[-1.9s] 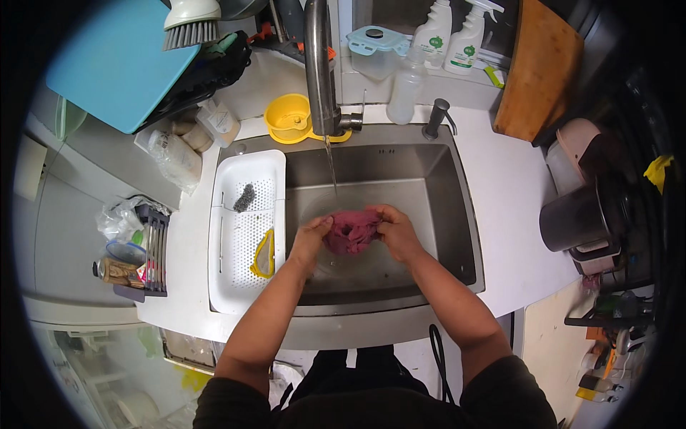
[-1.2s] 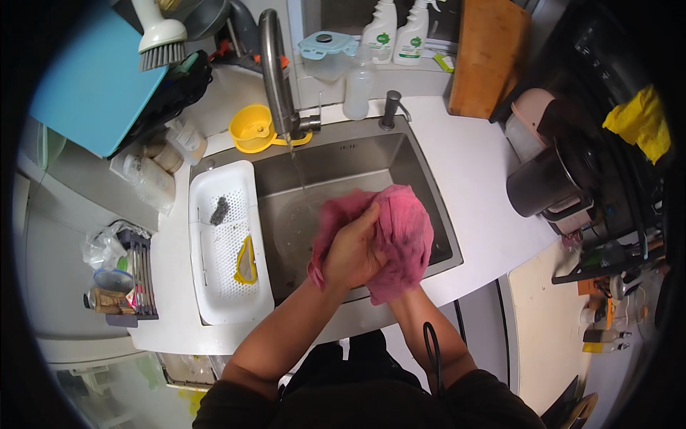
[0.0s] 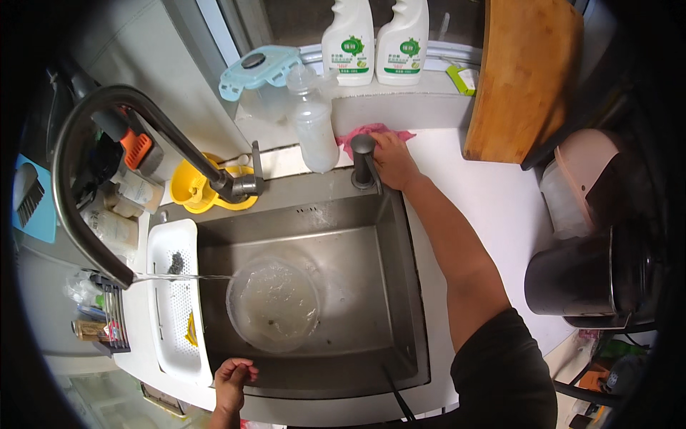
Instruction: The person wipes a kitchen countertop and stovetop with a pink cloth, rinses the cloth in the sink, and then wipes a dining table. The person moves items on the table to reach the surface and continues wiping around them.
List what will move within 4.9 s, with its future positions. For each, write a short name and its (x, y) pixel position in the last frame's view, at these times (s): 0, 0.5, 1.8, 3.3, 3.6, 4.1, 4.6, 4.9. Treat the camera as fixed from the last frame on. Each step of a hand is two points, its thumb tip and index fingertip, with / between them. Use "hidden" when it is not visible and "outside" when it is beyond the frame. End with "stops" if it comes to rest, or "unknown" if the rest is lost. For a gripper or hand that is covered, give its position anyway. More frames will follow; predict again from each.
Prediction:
pink cloth: (374, 138) (415, 150) (536, 392) (578, 377) (558, 376) (549, 383) (555, 333) (517, 387)
left hand: (242, 364)/(249, 363) (238, 368)/(244, 367) (382, 401)/(386, 402) outside outside outside outside outside
right hand: (372, 159)/(363, 143) (401, 178)/(406, 156) (537, 401)/(545, 391) (573, 375)/(578, 367) (555, 383)/(559, 375) (536, 389)/(546, 380) (547, 334)/(553, 323) (511, 395)/(516, 383)

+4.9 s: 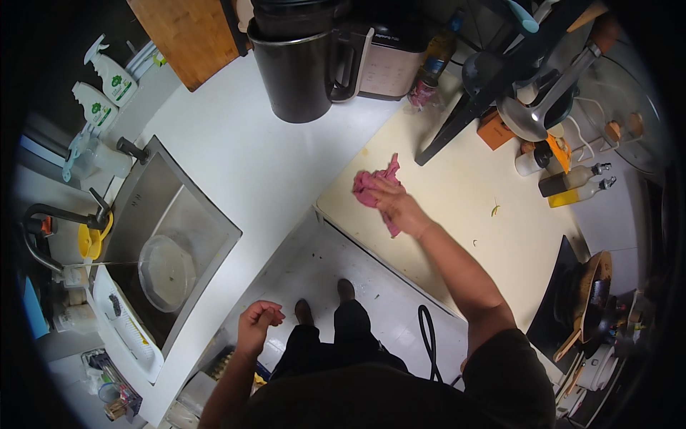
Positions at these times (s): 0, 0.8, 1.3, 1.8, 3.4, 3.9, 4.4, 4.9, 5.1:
pink cloth: (376, 190) (475, 207) (454, 223) (472, 250) (425, 218) (217, 223) (172, 267) (185, 286) (186, 286)
small vegetable scraps: (495, 209) (495, 209) (495, 209) (495, 209) hidden (141, 290) hidden hidden hidden
left hand: (270, 309)/(278, 309) (373, 266)/(384, 278) (401, 270)/(417, 286) (407, 276)/(424, 290) (341, 243)/(358, 247) (151, 272)/(162, 255) (183, 278)/(180, 275) (169, 286)/(178, 284) (168, 284)/(180, 280)
right hand: (381, 201)/(369, 186) (484, 220)/(474, 213) (453, 244)/(449, 233) (463, 264)/(463, 253) (430, 219)/(421, 213) (216, 195)/(208, 200) (166, 260)/(166, 245) (182, 269)/(185, 266) (177, 273)/(177, 267)

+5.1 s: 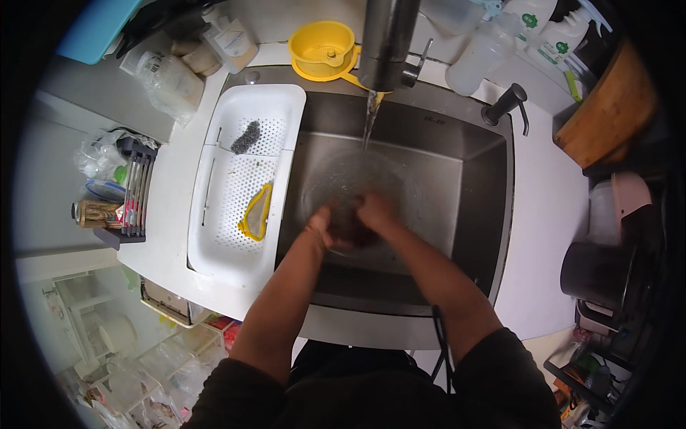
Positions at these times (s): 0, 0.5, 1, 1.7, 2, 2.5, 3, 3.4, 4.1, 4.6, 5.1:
pink cloth: (347, 225) (347, 214) (327, 215) (350, 220) (341, 229) (355, 226) (348, 223) (361, 256) (375, 249) (383, 241) (350, 273)
clear plastic bowl: (353, 201) (353, 201) (353, 201) (353, 201) (353, 201) (353, 201) (353, 201) (353, 201) (353, 201) (353, 201) (337, 195)
left hand: (335, 201)/(344, 208) (319, 191)/(328, 197) (331, 200)/(345, 203) (321, 203)/(335, 222) (336, 198)/(357, 204) (369, 228)/(372, 219) (365, 236)/(367, 221) (382, 260)/(373, 253) (368, 258)/(365, 251) (382, 263)/(371, 251) (358, 301)/(347, 282)
right hand: (356, 205)/(359, 198) (359, 189)/(364, 190) (321, 220)/(327, 213) (353, 205)/(353, 204) (342, 250)/(338, 241) (363, 199)/(354, 199) (364, 228)/(353, 200) (368, 238)/(352, 225) (369, 263)/(371, 261) (408, 219)/(406, 221) (380, 202)/(379, 180)

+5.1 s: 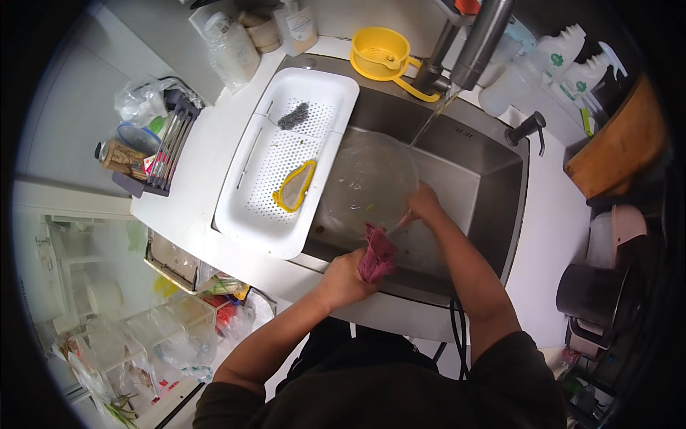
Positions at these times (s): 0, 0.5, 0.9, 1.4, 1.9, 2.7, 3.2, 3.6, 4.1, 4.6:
pink cloth: (376, 254) (368, 260) (375, 249) (361, 244) (384, 205) (357, 192) (390, 179) (410, 180) (407, 190) (374, 194)
clear plastic bowl: (367, 186) (442, 171) (442, 181) (372, 203) (377, 201) (372, 203) (402, 187) stops
left hand: (380, 281)/(372, 262) (374, 287)/(366, 268) (393, 278)/(380, 257) (358, 228)/(370, 238) (384, 195)/(383, 200) (340, 172)/(357, 169) (388, 171)/(391, 156) (372, 151)/(375, 155) (375, 165)/(365, 158) (357, 181)/(355, 182)
right hand: (405, 199)/(406, 180) (471, 198)/(479, 161) (470, 217)/(478, 193) (414, 212)/(414, 203) (393, 206)/(387, 205) (418, 204)/(430, 196) (415, 176)/(416, 171) (445, 163)/(439, 163) (433, 162)/(434, 158) (385, 193)/(393, 178)

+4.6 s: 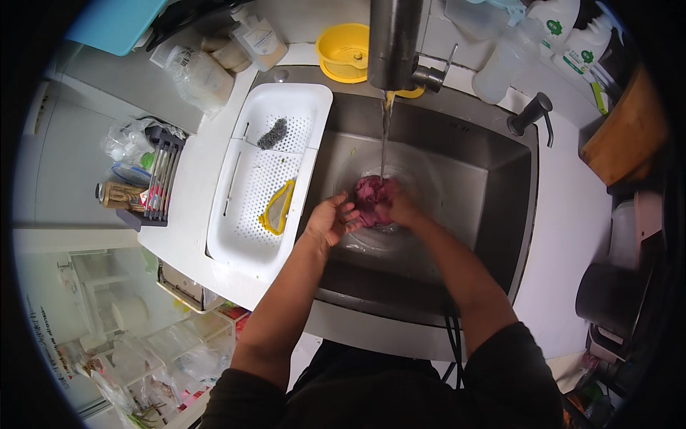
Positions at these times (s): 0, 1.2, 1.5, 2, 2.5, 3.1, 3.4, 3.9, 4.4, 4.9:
pink cloth: (374, 201) (384, 201) (367, 218) (377, 198) (373, 211) (381, 207) (378, 212) (391, 195) (376, 215) (380, 209)
left hand: (346, 194)/(348, 193) (358, 184)/(363, 195) (361, 178)/(381, 186) (363, 176)/(366, 187) (373, 183)/(387, 190) (360, 182)/(366, 194) (368, 185)/(382, 196) (363, 178)/(376, 188) (373, 183)/(388, 195) (394, 211)/(398, 204)
right hand: (385, 199)/(393, 182) (392, 188)/(397, 184) (360, 192)/(362, 201) (394, 187)/(396, 184) (376, 187)/(368, 193) (394, 206)/(399, 200) (374, 199)/(372, 209) (402, 179)/(408, 184) (384, 225)/(385, 215) (400, 188)/(396, 184)

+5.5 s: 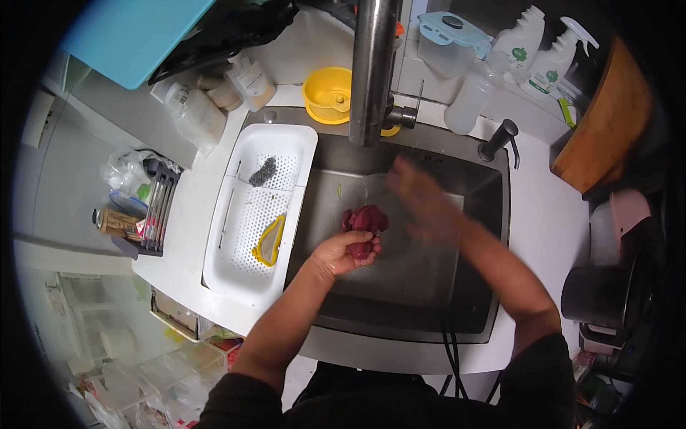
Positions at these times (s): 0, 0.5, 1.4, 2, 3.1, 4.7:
pink cloth: (363, 228) (378, 238) (372, 224) (387, 249) (380, 247) outside
left hand: (370, 234)/(377, 228) (384, 261)/(373, 257) (383, 234)/(381, 239) (388, 270)/(387, 280) (372, 244)/(364, 236) outside
right hand: (402, 212)/(394, 169) (382, 245)/(376, 230) (395, 249)/(386, 220) (391, 257)/(376, 247) (366, 259)/(373, 263) outside

